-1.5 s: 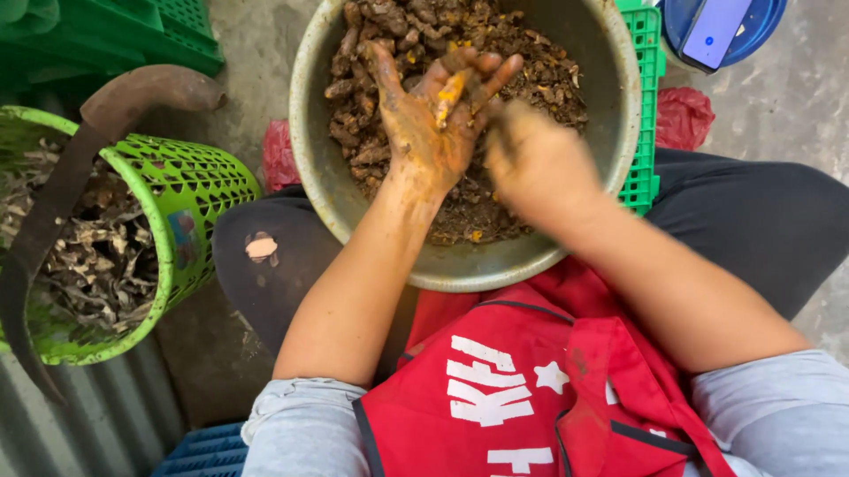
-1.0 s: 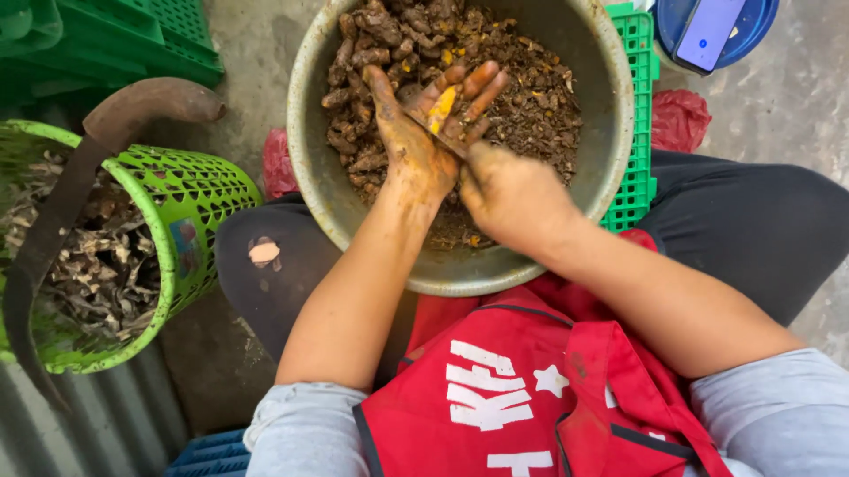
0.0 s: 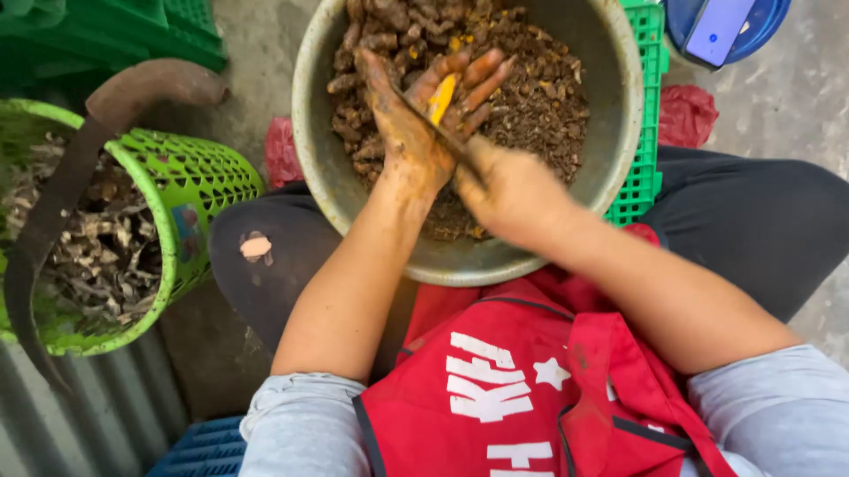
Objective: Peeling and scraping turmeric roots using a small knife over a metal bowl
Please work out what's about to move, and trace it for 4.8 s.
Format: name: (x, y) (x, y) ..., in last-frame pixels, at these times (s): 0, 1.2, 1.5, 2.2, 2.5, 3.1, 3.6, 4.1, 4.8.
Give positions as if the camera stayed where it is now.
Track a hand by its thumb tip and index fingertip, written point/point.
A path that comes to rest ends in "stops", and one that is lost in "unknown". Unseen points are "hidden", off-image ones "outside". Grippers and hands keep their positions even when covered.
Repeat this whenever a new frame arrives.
small knife: (454, 148) (494, 92) (497, 85) (498, 81) (451, 150) (460, 138) (461, 142) (488, 106) (501, 61)
peeled yellow turmeric root: (442, 98) (441, 95) (446, 89) (453, 100) (443, 98) (425, 95) (427, 84) (468, 77) (465, 85)
left hand: (366, 55)/(463, 61) (454, 62)/(478, 32) (448, 57)/(487, 31) (385, 37)/(486, 49) (369, 50)/(470, 54) (350, 46)/(444, 48) (351, 31)/(452, 34) (460, 122)/(497, 18) (471, 121)/(481, 25)
right hand: (463, 179)/(468, 172) (495, 118)/(503, 114) (499, 111)/(505, 109) (504, 101)/(512, 97) (462, 168)/(472, 163) (467, 158)/(483, 164) (464, 161)/(470, 163) (497, 129)/(492, 70) (509, 78)/(515, 20)

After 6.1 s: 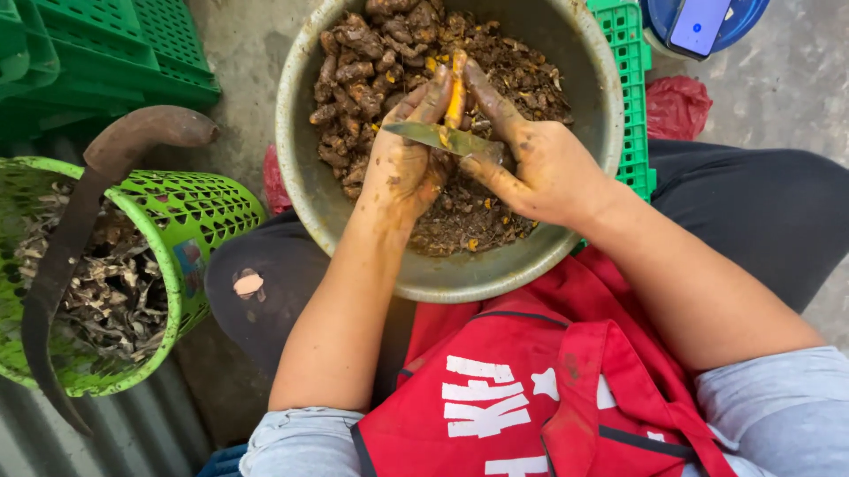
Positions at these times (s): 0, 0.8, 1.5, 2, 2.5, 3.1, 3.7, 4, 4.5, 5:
small knife: (471, 146) (477, 104) (474, 101) (476, 91) (469, 121) (468, 96) (471, 83) (476, 94) (470, 119) (467, 125)
peeled yellow turmeric root: (455, 95) (465, 116) (474, 131) (469, 134) (463, 121) (469, 121) (466, 115) (454, 109) (467, 98) (462, 101)
left hand: (452, 82)/(461, 79) (457, 114)/(459, 116) (471, 118)/(478, 112) (465, 117)/(476, 111) (461, 117)/(466, 106) (467, 125)/(474, 108) (468, 123)/(465, 85) (441, 108)/(452, 89) (468, 115)/(472, 88) (458, 113)/(464, 89)
right hand: (468, 161)/(469, 73) (481, 118)/(470, 61) (482, 116)/(478, 61) (480, 108)/(465, 69) (477, 134)/(477, 58) (478, 112)/(468, 61) (478, 98)/(466, 75) (482, 110)/(486, 52) (474, 131)/(482, 52) (475, 137)/(475, 61)

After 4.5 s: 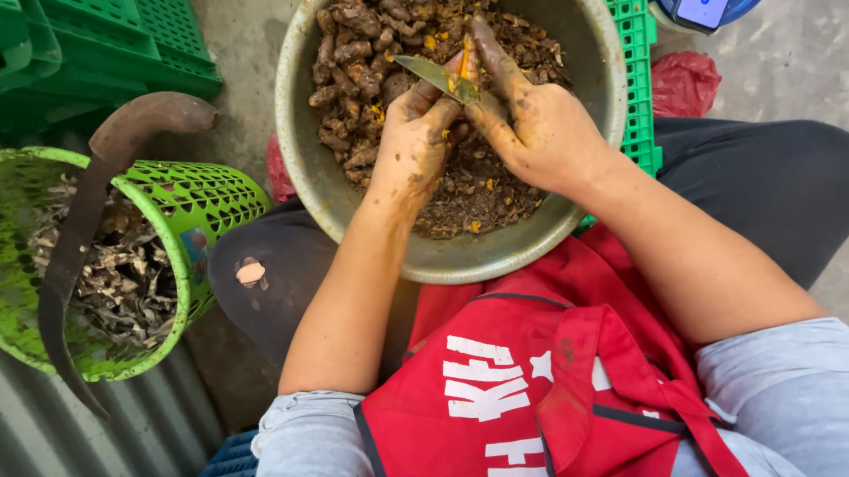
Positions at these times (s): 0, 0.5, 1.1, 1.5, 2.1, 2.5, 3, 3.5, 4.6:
small knife: (468, 93) (465, 99) (467, 73) (472, 41) (461, 89) (469, 85) (477, 58) stops
peeled yellow turmeric root: (466, 73) (460, 77) (462, 86) (464, 80) (460, 71) (467, 85) (466, 90) (462, 90) (460, 85)
left hand: (466, 91)/(470, 63) (457, 89)/(462, 64) (463, 96)/(469, 76) (462, 96)/(463, 65) (455, 87)/(460, 58) (458, 103)/(468, 86) (463, 105)/(470, 77) (454, 95)/(466, 77) (447, 89)/(463, 71)
right hand: (473, 105)/(479, 22) (474, 112)/(473, 33) (476, 94)/(463, 41) (486, 70)/(469, 34) (472, 100)/(478, 26) (480, 105)/(474, 35) (485, 82)/(472, 40) (487, 81)/(470, 38) (486, 77)/(464, 69)

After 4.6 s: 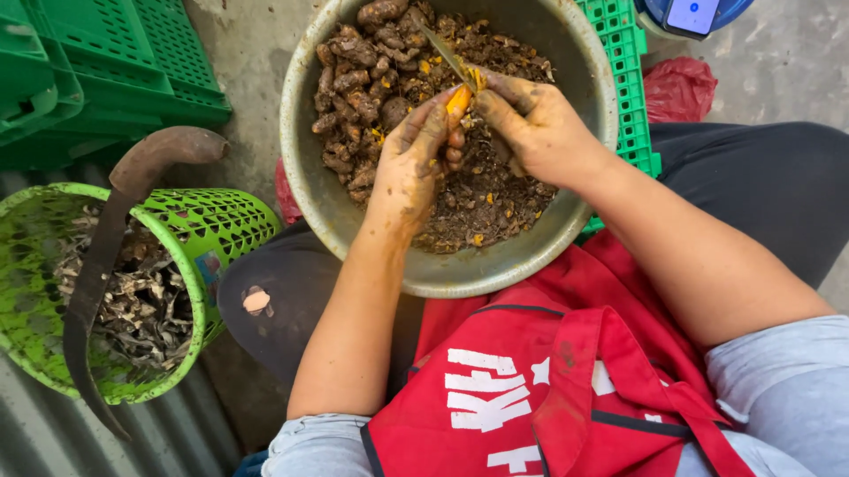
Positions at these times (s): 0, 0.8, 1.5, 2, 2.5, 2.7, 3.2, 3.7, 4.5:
small knife: (472, 85) (478, 90) (476, 100) (476, 89) (471, 88) (461, 124) (463, 103) (471, 91) (469, 92)
left hand: (442, 112)/(457, 94) (446, 110)/(460, 95) (444, 113)/(436, 94) (446, 107)/(445, 79) (462, 134)/(454, 97) (462, 129)/(457, 91) (458, 132)/(454, 99) (456, 132)/(455, 95) (460, 123)/(465, 95)
right hand: (478, 101)/(457, 93) (489, 106)/(461, 72) (483, 106)/(467, 122) (494, 110)/(490, 85) (481, 111)/(471, 64) (471, 138)/(470, 57) (474, 123)/(462, 65) (476, 110)/(455, 90) (478, 110)/(465, 86)

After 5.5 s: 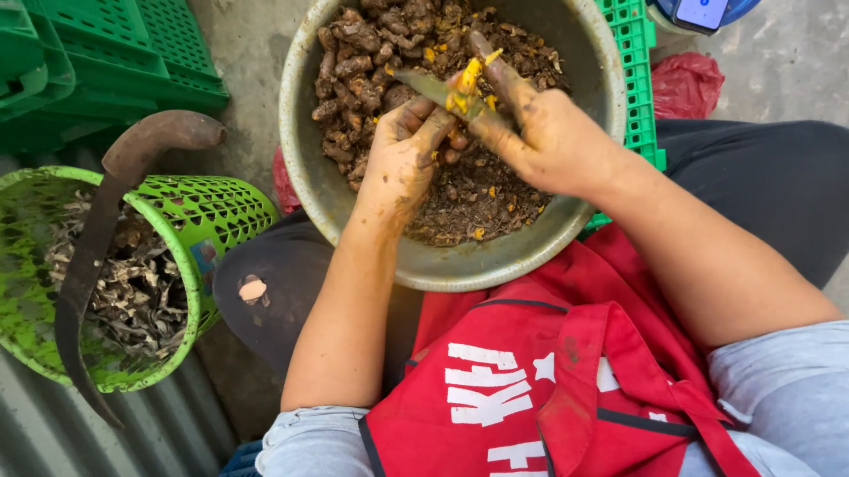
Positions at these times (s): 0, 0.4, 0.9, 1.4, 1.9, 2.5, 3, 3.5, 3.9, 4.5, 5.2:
small knife: (464, 106) (466, 98) (474, 89) (474, 101) (476, 102) (484, 70) (484, 75) (476, 88) (473, 112) (477, 89) (471, 97)
peeled yellow turmeric root: (463, 90) (465, 93) (462, 98) (463, 109) (459, 109) (463, 98) (464, 101) (455, 100) (459, 90) (454, 87) (465, 85)
left hand: (456, 110)/(464, 100) (459, 110)/(469, 99) (459, 105)/(465, 84) (458, 109)/(469, 103) (449, 102)/(462, 100) (457, 107)/(465, 81) (462, 110)/(469, 80) (446, 100)/(451, 71) (457, 112)/(465, 75) (459, 111)/(469, 88) (465, 112)/(477, 105)
right hand: (477, 124)/(484, 61) (476, 114)/(475, 48) (486, 112)/(478, 45) (479, 119)/(469, 56) (487, 115)/(472, 61) (490, 89)/(473, 38) (488, 91)/(470, 45) (481, 103)/(474, 37) (472, 126)/(463, 56) (480, 106)/(463, 55) (470, 113)/(467, 37)

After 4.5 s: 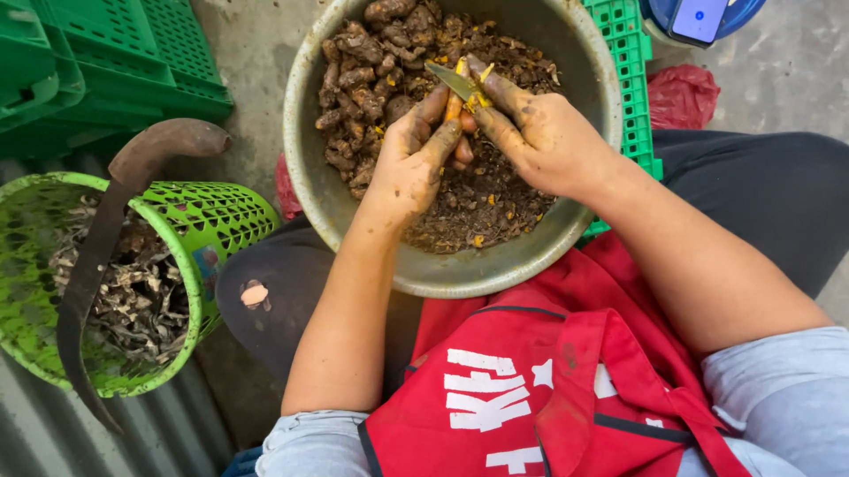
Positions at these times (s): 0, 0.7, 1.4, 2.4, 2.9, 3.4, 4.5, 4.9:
small knife: (478, 99) (471, 107) (480, 88) (486, 85) (481, 99) (491, 80) (509, 75) (495, 84)
left hand: (459, 120)/(469, 98) (466, 121)/(477, 114) (467, 128)/(461, 79) (453, 124)/(463, 90) (452, 123)/(459, 89) (465, 130)/(468, 78) (443, 132)/(462, 94) (457, 129)/(470, 87)
right hand: (481, 116)/(464, 67) (470, 123)/(467, 49) (479, 104)/(460, 93) (489, 103)/(469, 67) (485, 116)/(474, 55) (495, 97)/(479, 85) (514, 95)/(484, 56) (499, 102)/(480, 56)

